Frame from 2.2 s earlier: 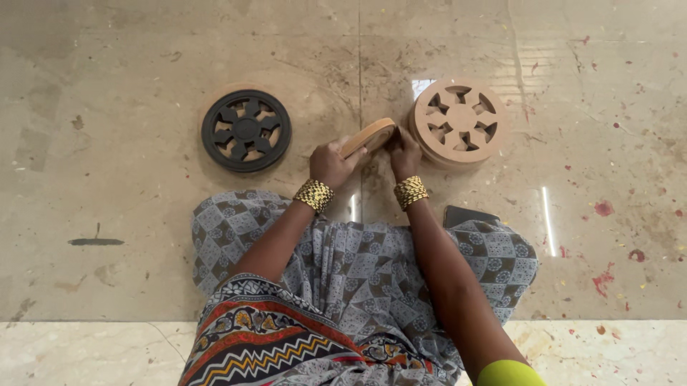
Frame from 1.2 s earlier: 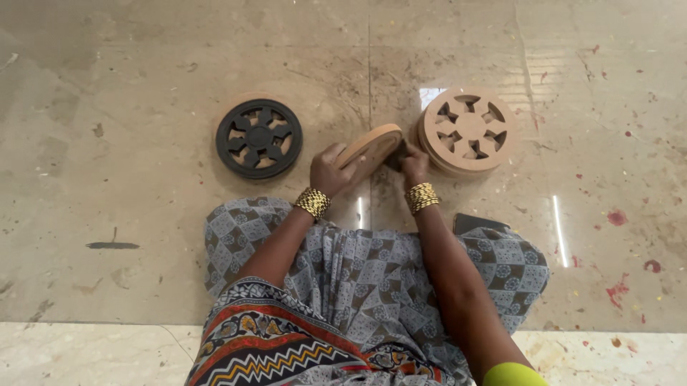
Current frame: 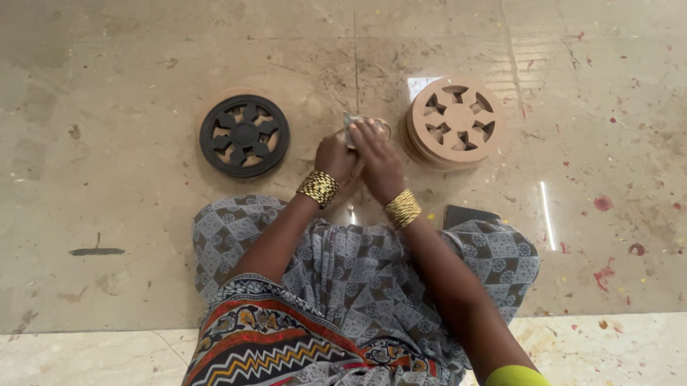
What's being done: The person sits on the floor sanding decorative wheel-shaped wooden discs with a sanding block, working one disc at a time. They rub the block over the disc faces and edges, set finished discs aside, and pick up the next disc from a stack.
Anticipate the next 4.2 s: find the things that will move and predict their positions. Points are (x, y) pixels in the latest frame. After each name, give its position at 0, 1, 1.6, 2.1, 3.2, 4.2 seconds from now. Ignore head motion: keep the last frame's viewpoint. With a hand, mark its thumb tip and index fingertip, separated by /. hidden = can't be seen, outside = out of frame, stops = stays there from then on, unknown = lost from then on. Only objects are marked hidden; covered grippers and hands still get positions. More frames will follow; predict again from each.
tan wooden wheel disc: (357, 155) (356, 157) (357, 158) (358, 157) (357, 154) (378, 153)
gray sanding pad: (355, 130) (370, 128) (376, 128) (388, 138) (365, 151) hidden
left hand: (364, 143)/(355, 132) (348, 116)/(352, 134) (349, 119)/(353, 136) (350, 119)/(355, 134) (338, 122)/(339, 120) (369, 152)/(362, 142)
right hand: (376, 141)/(356, 124) (377, 152)/(373, 127) (389, 140)/(382, 118) (388, 137)/(392, 117) (359, 165)/(369, 136) (398, 138)/(399, 122)

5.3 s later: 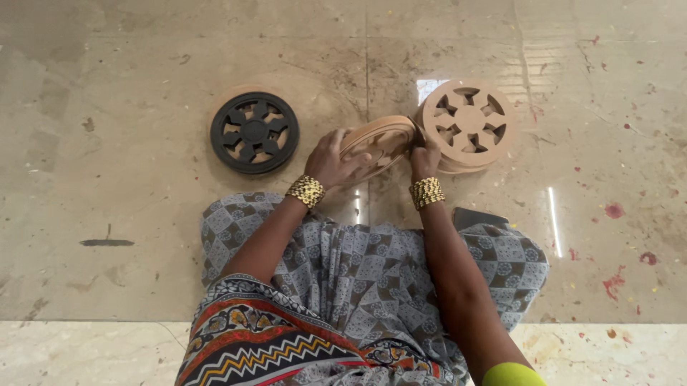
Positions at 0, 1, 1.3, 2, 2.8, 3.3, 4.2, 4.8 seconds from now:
tan wooden wheel disc: (376, 149) (364, 147) (361, 149) (370, 142) (331, 148) (360, 143) (367, 150) (373, 154)
gray sanding pad: (416, 140) (372, 134) (372, 130) (356, 132) (354, 163) (362, 152) (377, 131) (386, 148)
left hand: (365, 153)/(350, 130) (363, 148)/(352, 138) (357, 147)/(349, 137) (354, 142)/(348, 130) (338, 114)/(303, 95) (349, 110)/(347, 104) (365, 126)/(361, 121) (368, 131)/(363, 125)
right hand: (413, 141)/(409, 122) (393, 139)/(376, 119) (383, 139)/(376, 116) (382, 144)/(356, 120) (363, 173)/(353, 151) (351, 173)/(356, 144) (378, 148)/(388, 118) (378, 152)/(382, 135)

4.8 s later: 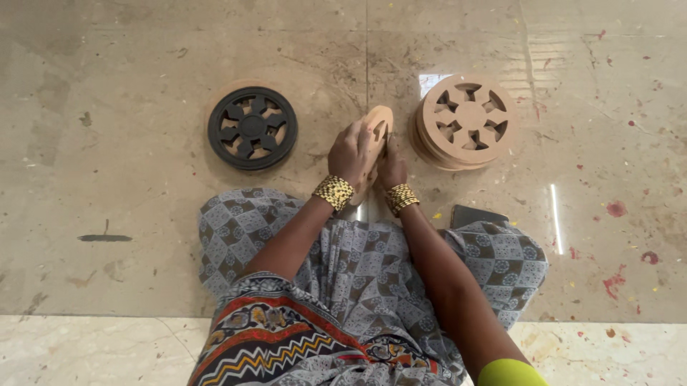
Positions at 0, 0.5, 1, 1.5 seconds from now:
gray sanding pad: (385, 145) (359, 160) (373, 132) (363, 125)
left hand: (366, 127)/(362, 121) (350, 105)/(350, 100) (361, 121)/(361, 112) (355, 127)/(356, 118)
right hand: (378, 148)/(381, 131) (355, 186)/(362, 157) (369, 158)/(374, 131) (371, 151)/(377, 122)

